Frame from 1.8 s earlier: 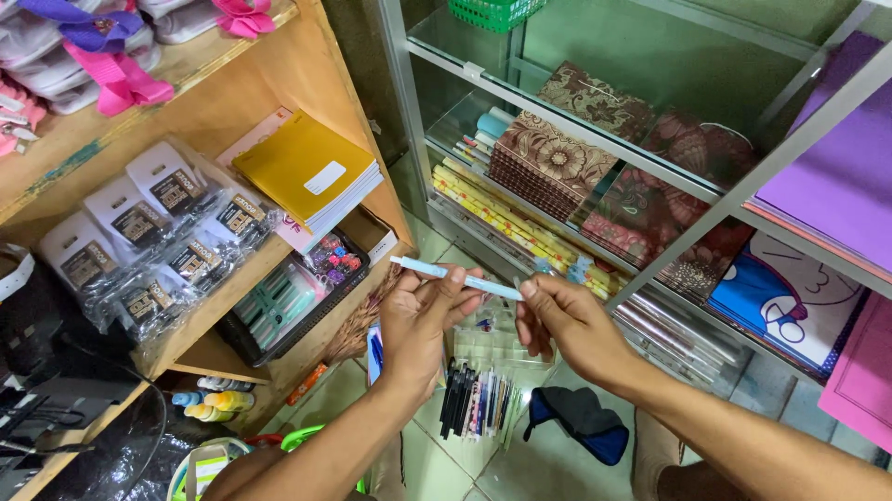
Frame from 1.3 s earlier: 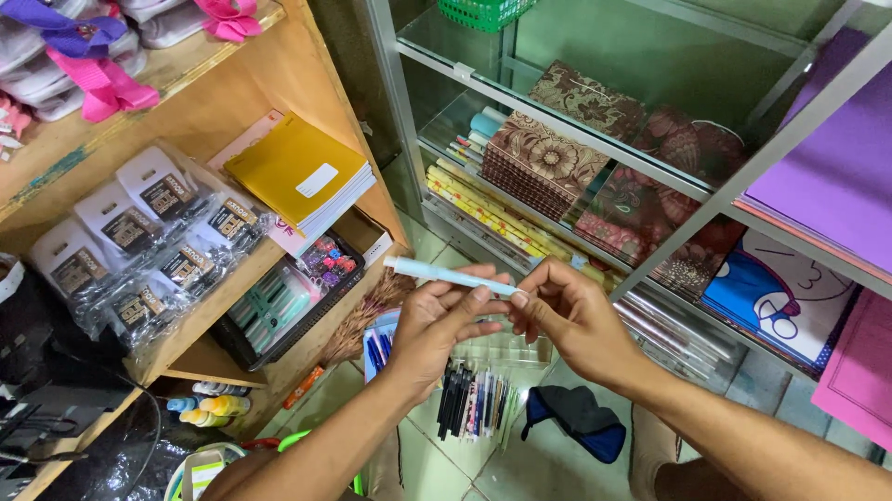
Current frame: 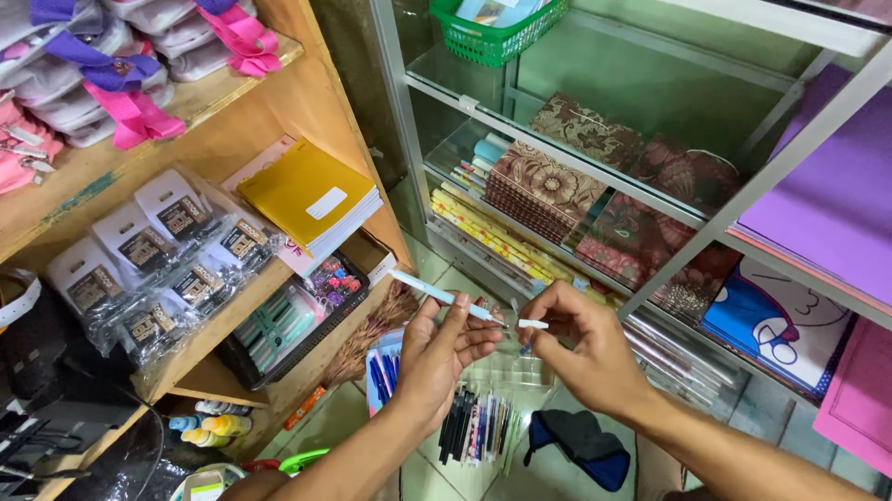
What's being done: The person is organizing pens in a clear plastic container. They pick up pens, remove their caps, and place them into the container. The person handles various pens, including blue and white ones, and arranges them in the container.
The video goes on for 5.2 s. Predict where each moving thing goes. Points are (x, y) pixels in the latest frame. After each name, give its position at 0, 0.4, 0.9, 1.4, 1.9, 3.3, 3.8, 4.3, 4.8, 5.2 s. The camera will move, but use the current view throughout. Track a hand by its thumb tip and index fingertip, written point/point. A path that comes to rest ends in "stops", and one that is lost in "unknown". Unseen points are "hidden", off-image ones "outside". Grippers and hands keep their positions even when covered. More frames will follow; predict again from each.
light blue click pen: (445, 296) (446, 297) (438, 289) (446, 308) (396, 280) (454, 304) (451, 303) (443, 300) (440, 297) (448, 302)
white pen tip cone: (532, 324) (544, 326) (551, 334) (557, 342) hidden hidden (577, 301) (561, 309) (536, 309) (530, 318)
left hand: (460, 301)/(471, 308) (461, 298)/(470, 307) (460, 298)/(469, 301) (482, 319)/(486, 315) (417, 280)/(432, 281) (480, 312)/(493, 303) (463, 304)/(479, 303) (464, 302)/(476, 300) (463, 302)/(473, 298) (472, 308)/(480, 301)
right hand: (528, 333)/(532, 327) (550, 313)/(556, 317) (531, 328)/(535, 342) (520, 336)/(518, 346) (565, 307)/(561, 313) (530, 321)/(528, 312) (540, 307)/(544, 282) (550, 308)/(549, 290) (538, 321)/(512, 309) (530, 325)/(526, 319)

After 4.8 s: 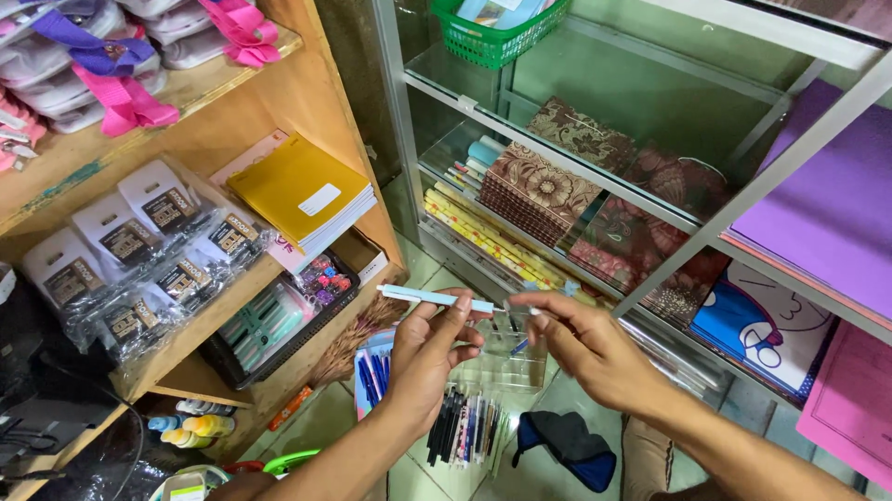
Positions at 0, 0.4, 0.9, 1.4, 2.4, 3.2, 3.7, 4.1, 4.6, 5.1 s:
light blue click pen: (438, 298) (446, 303) (460, 311) (462, 311) (460, 323) (454, 329) (450, 325) stops
white pen tip cone: (535, 312) (528, 321) (525, 329) hidden hidden (521, 323) (514, 335) stops
left hand: (462, 303)/(471, 299) (471, 310)/(478, 303) (485, 321)/(489, 311) (484, 319)/(492, 314) (486, 325)/(494, 323) (483, 329)/(495, 320) (473, 317)/(487, 329) (478, 320)/(491, 327) (483, 319)/(492, 320) (486, 323)/(484, 307)
right hand: (538, 324)/(511, 311) (529, 328)/(524, 322) (524, 337)/(525, 332) (525, 317)/(531, 351) (522, 326)/(532, 346) (525, 333)/(524, 325) (518, 347)/(516, 334) (522, 345)/(518, 334) (519, 346)/(529, 343) (523, 335)/(523, 345)

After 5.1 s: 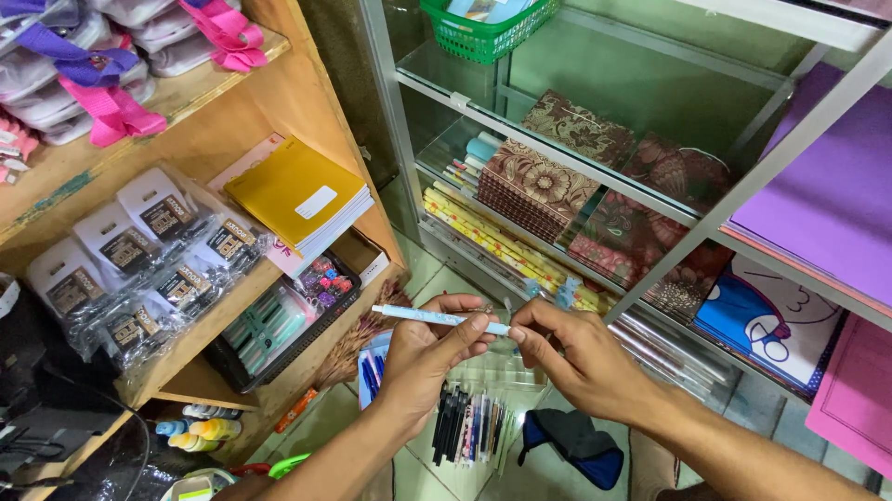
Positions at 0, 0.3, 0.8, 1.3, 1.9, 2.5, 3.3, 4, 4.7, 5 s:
light blue click pen: (446, 320) (447, 318) (444, 338) (437, 347) (447, 316) (449, 320) (448, 316) (449, 310) (453, 312) (450, 318)
left hand: (478, 321)/(478, 305) (476, 320)/(477, 308) (475, 322)/(467, 346) (459, 310)/(477, 339) (470, 319)/(505, 328) (480, 324)/(495, 326) (477, 323)/(484, 334) (475, 320)/(491, 316) (478, 325)/(489, 308) (471, 320)/(487, 316)
right hand: (515, 333)/(516, 342) (512, 341)/(515, 337) (515, 355)/(523, 343) (505, 360)/(512, 349) (511, 346)/(517, 341) (510, 354)/(517, 340) (515, 345)/(518, 334) (519, 330)/(523, 347) (519, 328)/(519, 335) (518, 334)/(512, 321)

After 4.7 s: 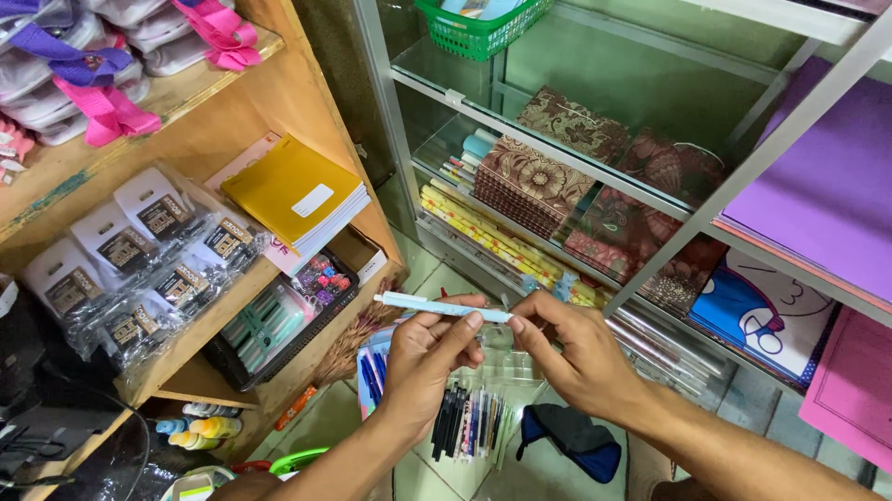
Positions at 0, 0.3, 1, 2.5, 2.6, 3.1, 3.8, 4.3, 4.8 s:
light blue click pen: (449, 309) (446, 315) (441, 328) (447, 317) stops
left hand: (473, 322)/(485, 305) (467, 316)/(483, 313) (465, 316)/(466, 343) (476, 321)/(485, 319) (475, 320)/(484, 326) (478, 319)/(480, 318) (477, 324)/(489, 322) (480, 324)/(494, 319) (483, 328)/(496, 315)
right hand: (515, 325)/(515, 331) (513, 330)/(508, 318) (509, 344)/(511, 328) (515, 335)/(509, 321) (513, 337)/(514, 322) (509, 346)/(512, 332) (513, 337)/(514, 323) stops

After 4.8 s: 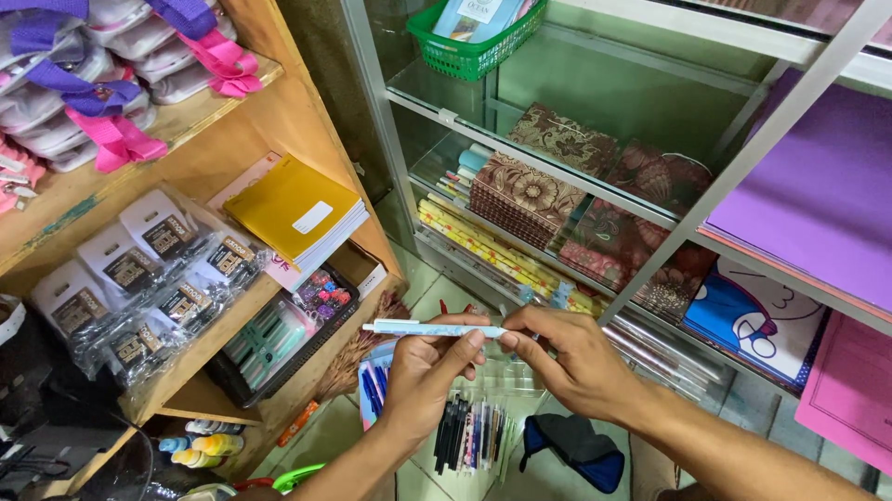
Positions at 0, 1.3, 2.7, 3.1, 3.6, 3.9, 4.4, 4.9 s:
light blue click pen: (439, 330) (449, 331) (518, 384) (521, 388) (540, 302) (530, 322) hidden hidden
white pen tip cone: (505, 333) hidden (519, 438) (520, 454) hidden hidden hidden hidden
left hand: (475, 337)/(488, 325) (475, 340)/(484, 325) (528, 409)/(505, 401) (536, 404)/(514, 413) (493, 382)/(476, 330) (462, 396)/(451, 362) (446, 432)/(438, 410) (461, 482)/(452, 477)
right hand: (507, 340)/(506, 336) (515, 331)/(520, 338) (527, 366)/(521, 330) (526, 353)/(517, 320) (542, 305)/(539, 283) (528, 324)/(530, 313) (547, 392)/(551, 391) (497, 454)/(502, 444)

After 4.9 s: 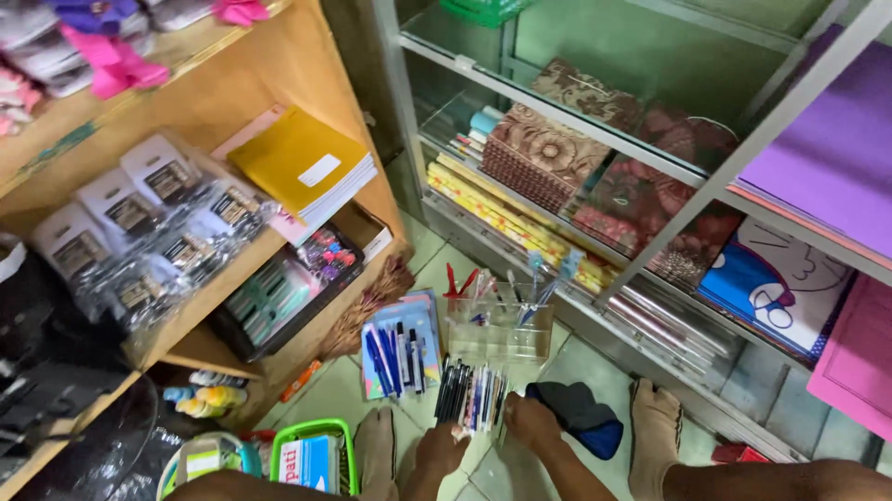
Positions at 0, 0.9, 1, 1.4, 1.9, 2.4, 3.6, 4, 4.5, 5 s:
dark blue pen with white end: hidden hidden hidden hidden (484, 384) (492, 260) (499, 208) (541, 247) (533, 241) (532, 239)
left hand: (469, 438)/(460, 434) (475, 411)/(471, 411) (474, 407)/(470, 406) (479, 391)/(471, 388) (475, 372)/(472, 367) (494, 289)/(487, 274) (440, 199)/(437, 180) (510, 282)/(520, 262) (527, 278)/(542, 282) (525, 276)/(537, 281)
right hand: (506, 412)/(511, 405) (486, 416)/(487, 409) (485, 415)/(485, 407) (487, 407)/(489, 399) (500, 380)/(501, 380) (512, 313)/(509, 310) (556, 232)/(545, 233) (584, 205)/(557, 207) (572, 219)/(549, 182) (539, 245)/(529, 244)

